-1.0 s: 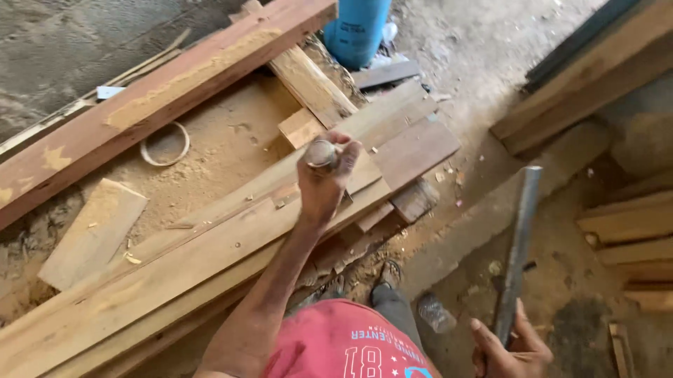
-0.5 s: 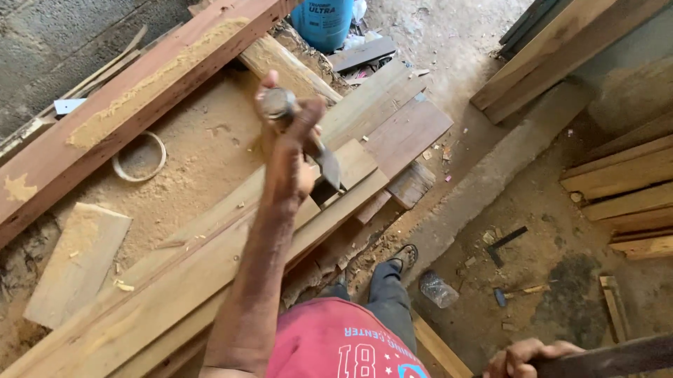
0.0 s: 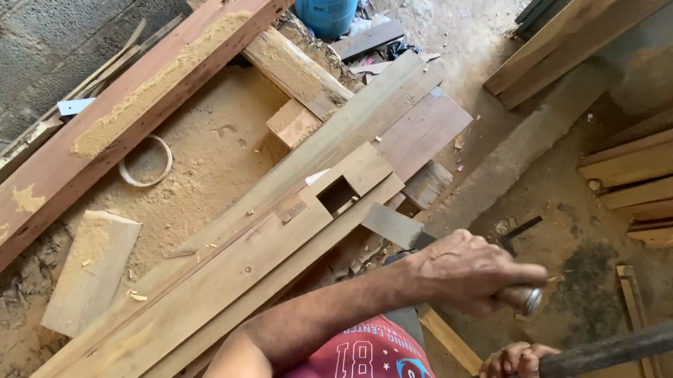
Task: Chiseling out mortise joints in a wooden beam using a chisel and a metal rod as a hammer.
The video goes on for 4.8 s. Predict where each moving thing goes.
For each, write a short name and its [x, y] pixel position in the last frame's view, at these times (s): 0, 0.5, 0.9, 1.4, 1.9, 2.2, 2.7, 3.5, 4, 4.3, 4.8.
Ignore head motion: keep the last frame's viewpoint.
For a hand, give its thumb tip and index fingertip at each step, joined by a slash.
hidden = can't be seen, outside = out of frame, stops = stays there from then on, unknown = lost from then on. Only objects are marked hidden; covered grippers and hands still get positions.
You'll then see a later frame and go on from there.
wide chisel with wooden handle: [442, 252] [416, 249] [430, 223] [435, 204] [432, 201] [429, 201] [424, 200] [416, 199] [408, 200] [386, 194] [330, 136]
metal rod: [602, 353] [591, 347] [579, 327] [585, 291] [526, 228] [583, 290] [571, 291] [509, 232] [499, 255] [495, 287] [486, 293]
left hand: [497, 293]/[531, 287] [467, 296]/[472, 282] [492, 247]/[499, 238] [497, 216]/[504, 201] [485, 210]/[493, 197] [486, 208]/[491, 200] [485, 212]/[492, 200] [475, 208]/[470, 205] [467, 210]/[457, 209] [461, 215]/[469, 196] [377, 140]/[370, 122]
right hand: [530, 354]/[522, 361] [534, 347]/[531, 352] [536, 305]/[545, 312] [556, 260]/[560, 275] [517, 273]/[527, 279] [526, 274]/[534, 286] [526, 273]/[531, 290] [488, 280]/[500, 282] [469, 301]/[482, 306] [458, 321]/[469, 321] [454, 320]/[464, 324]

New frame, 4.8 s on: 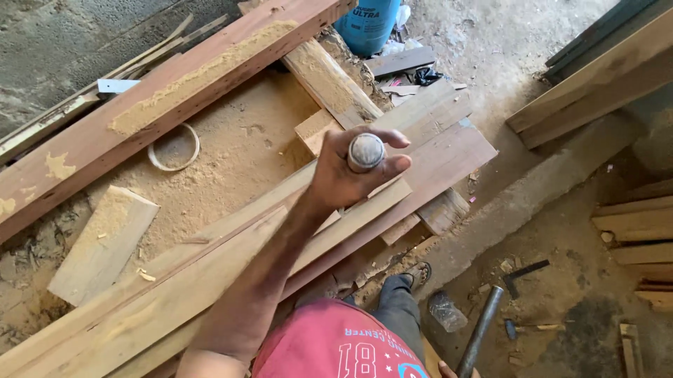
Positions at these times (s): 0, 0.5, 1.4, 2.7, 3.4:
wide chisel with wooden handle: [363, 158] [339, 169] [249, 245] [258, 337] [248, 333]
metal rod: [481, 332] [481, 323] [424, 302] [395, 244] [391, 247]
left hand: [408, 168]/[404, 150] [356, 150]/[365, 143] [284, 264]/[294, 220] outside [252, 328]/[227, 342]
right hand: [444, 354]/[454, 360] [443, 356]/[454, 366] [433, 346]/[449, 345] [408, 264]/[419, 258] [399, 254]/[401, 245]

